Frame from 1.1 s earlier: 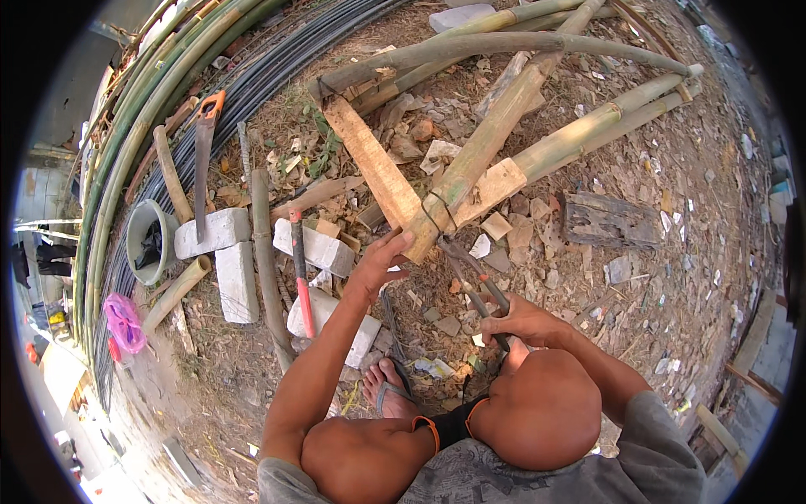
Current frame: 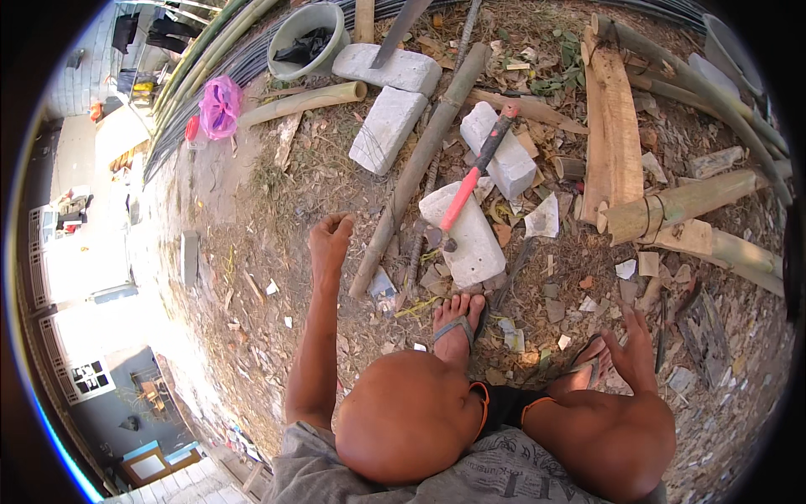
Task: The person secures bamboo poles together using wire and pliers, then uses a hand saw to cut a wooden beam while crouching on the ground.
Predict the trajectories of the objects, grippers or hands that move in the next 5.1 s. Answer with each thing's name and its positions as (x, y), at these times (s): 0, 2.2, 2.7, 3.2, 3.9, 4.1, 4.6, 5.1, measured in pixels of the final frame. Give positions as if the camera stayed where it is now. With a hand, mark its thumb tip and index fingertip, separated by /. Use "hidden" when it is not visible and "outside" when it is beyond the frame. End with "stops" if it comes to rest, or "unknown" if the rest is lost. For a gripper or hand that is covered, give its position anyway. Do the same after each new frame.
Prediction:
thin dark tie wire: hidden hidden (293, 224) (298, 240) (328, 235) (331, 245) (254, 269) hidden
left hand: (358, 221)/(357, 214) (158, 281)/(168, 285) (185, 273)/(196, 274) (227, 239)/(237, 238) (228, 314)/(236, 320) (216, 357)/(224, 356) (124, 421)/(127, 409) unknown
right hand: (612, 331)/(629, 297) (303, 200)/(309, 207) (385, 155)/(393, 162) (366, 221)/(374, 205) (434, 130)/(431, 138) (463, 104)/(458, 108) (437, 107)/(431, 120) (107, 192)/(224, 235)

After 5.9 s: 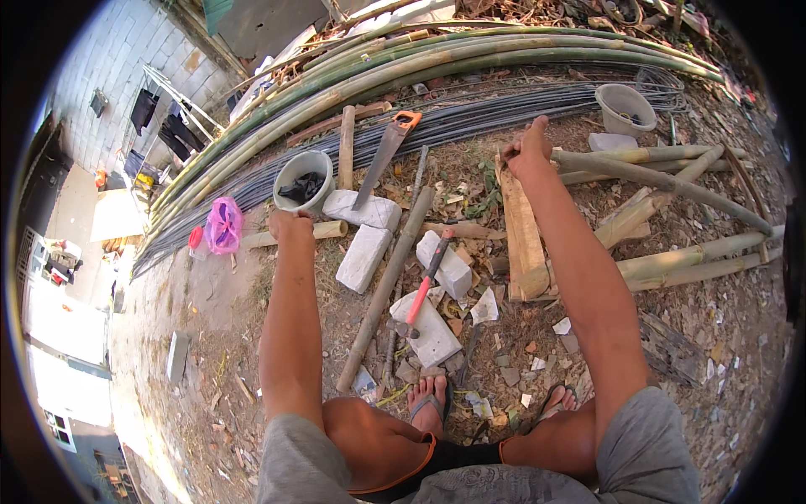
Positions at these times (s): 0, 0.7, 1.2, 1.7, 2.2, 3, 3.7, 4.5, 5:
thin dark tie wire: (397, 170) (398, 161) (409, 157) (448, 155) (440, 162) (443, 159) (442, 150) (429, 135) (421, 160)
left hand: (279, 215)/(284, 208) (279, 192)/(295, 195) (402, 156)/(409, 166) (419, 165)/(437, 184) (415, 170)/(427, 188) (437, 167)/(449, 160) (438, 165)/(450, 163) (434, 144)/(440, 144) (393, 146)/(403, 147)
right hand: (547, 115)/(525, 124) (512, 125)/(505, 145) (411, 145)/(409, 160) (473, 112)/(467, 121) (487, 107)/(479, 111) (456, 125)/(457, 127) (458, 118)/(462, 120) (441, 124)/(435, 123) (454, 128)/(458, 141)

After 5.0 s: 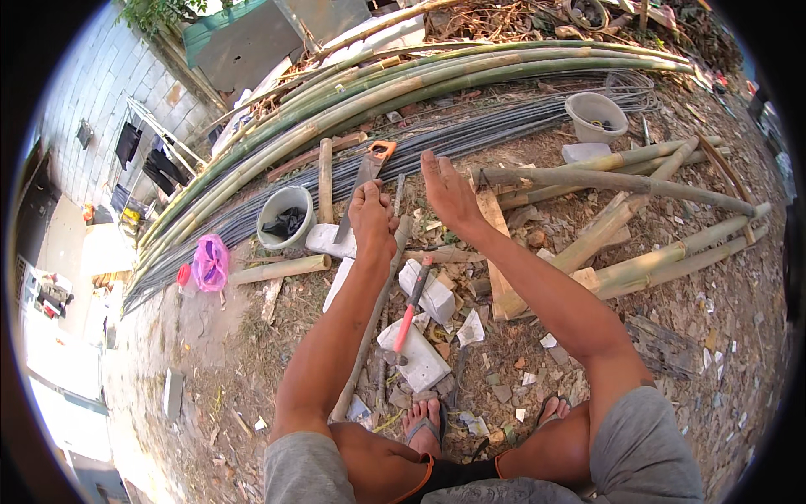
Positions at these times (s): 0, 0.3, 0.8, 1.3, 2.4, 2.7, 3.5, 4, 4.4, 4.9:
thin dark tie wire: (397, 192) (397, 203) (382, 213) (386, 203) (395, 208) (379, 217) (371, 217) (362, 212) (373, 223) (419, 239)
left hand: (369, 180)/(378, 180) (360, 188)/(370, 187) (350, 176)/(361, 179) (352, 163)/(364, 166) (370, 170)/(375, 173) (335, 161)/(341, 165) (335, 162)/(344, 162) (320, 156)/(322, 161) (276, 131)/(304, 162) (265, 169)/(273, 182)
right hand: (427, 158)/(432, 170) (408, 193)/(412, 200) (397, 226)/(403, 222) (407, 205)/(411, 211) (414, 210)/(415, 216) (411, 236)/(412, 231) (371, 237)/(390, 185) (380, 248)/(378, 250) (407, 262)/(408, 259) (499, 278)/(513, 282)

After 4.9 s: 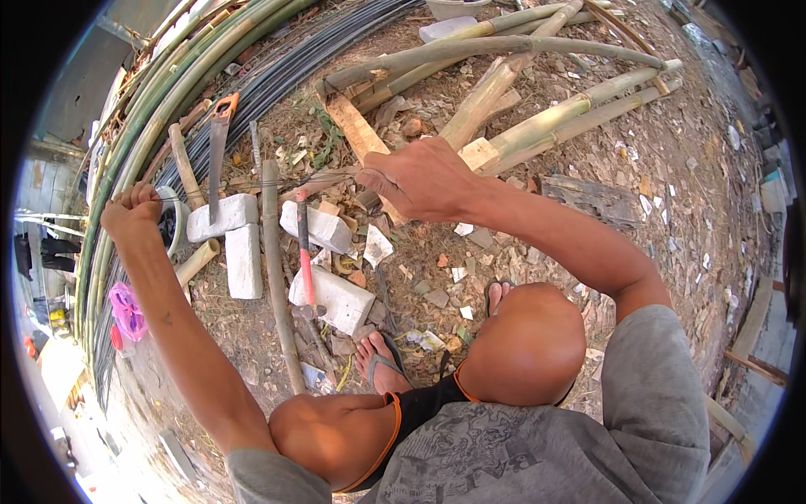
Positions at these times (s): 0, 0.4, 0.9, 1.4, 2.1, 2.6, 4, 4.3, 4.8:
thin dark tie wire: (267, 184) (336, 159) (385, 214) (394, 256) (418, 229) (424, 211) (399, 211) (379, 202) (393, 196)
left hand: (111, 197)/(119, 206) (115, 114)/(143, 130) (301, 111)/(323, 146) (333, 217)/(337, 246) (385, 200)/(391, 223) (398, 192)/(389, 192) (390, 202)/(368, 182) (383, 197)/(376, 192) (384, 186)/(377, 188)
right hand: (362, 189)/(385, 186) (438, 179)/(449, 188) (433, 255)/(422, 258) (439, 269)/(427, 264) (438, 233)/(432, 225) (441, 228)/(447, 227) (450, 219)/(438, 214) (445, 219)/(436, 214) (475, 219)/(478, 217)

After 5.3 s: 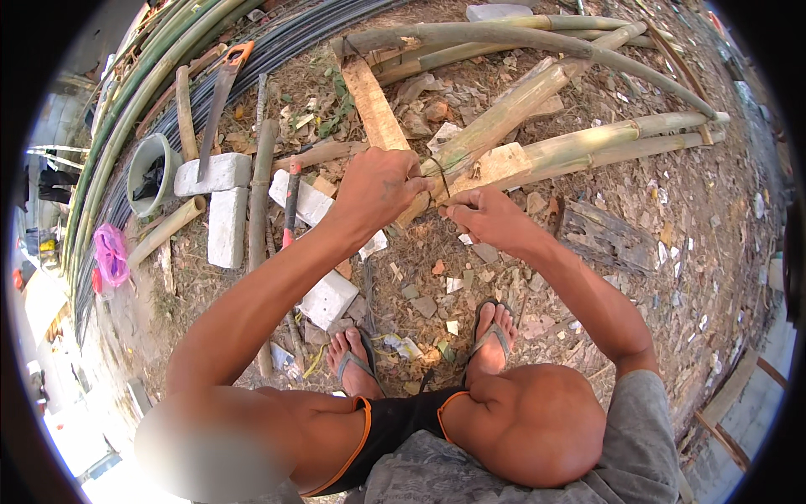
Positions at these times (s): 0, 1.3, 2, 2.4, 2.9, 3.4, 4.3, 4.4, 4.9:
long dark metal pliers: (547, 262) (547, 262) (547, 262) (547, 262) (547, 262) (547, 262) (534, 255) (539, 252) (588, 225)
thin dark tie wire: (432, 202) (427, 203) (421, 187) (425, 183) (401, 188) (407, 187) (413, 185) stops
left hand: (429, 184)/(407, 179) (434, 207)/(416, 182) (432, 197)/(420, 186) (431, 188)/(421, 182) (424, 193)/(391, 178) (419, 201)/(404, 189) (412, 198)/(392, 197) (422, 196)/(397, 192) (437, 196)/(411, 192)
right hand: (452, 213)/(453, 223) (438, 200)/(441, 217) (428, 177)/(440, 168) (427, 181)/(451, 184) (423, 182)/(404, 185) (422, 192)/(425, 178) (540, 275)/(549, 259) (543, 272)/(552, 256) (593, 253)/(580, 221)

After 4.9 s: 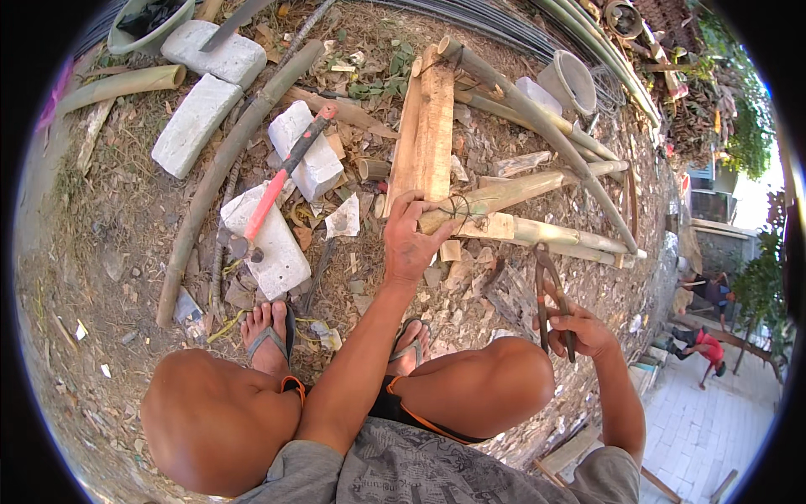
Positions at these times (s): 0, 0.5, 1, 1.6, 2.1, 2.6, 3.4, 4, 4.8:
long dark metal pliers: (552, 300) (550, 188) (518, 193) (501, 194) (504, 233) (507, 232) (510, 249) (505, 215) (511, 249)
right hand: (548, 318)/(537, 291) (585, 210)/(556, 169) (553, 215)/(516, 176) (530, 194)/(520, 177) (529, 266)/(523, 222) (528, 254)/(541, 230) (532, 282)/(524, 253) (543, 209)/(531, 195) (524, 268)/(533, 276)

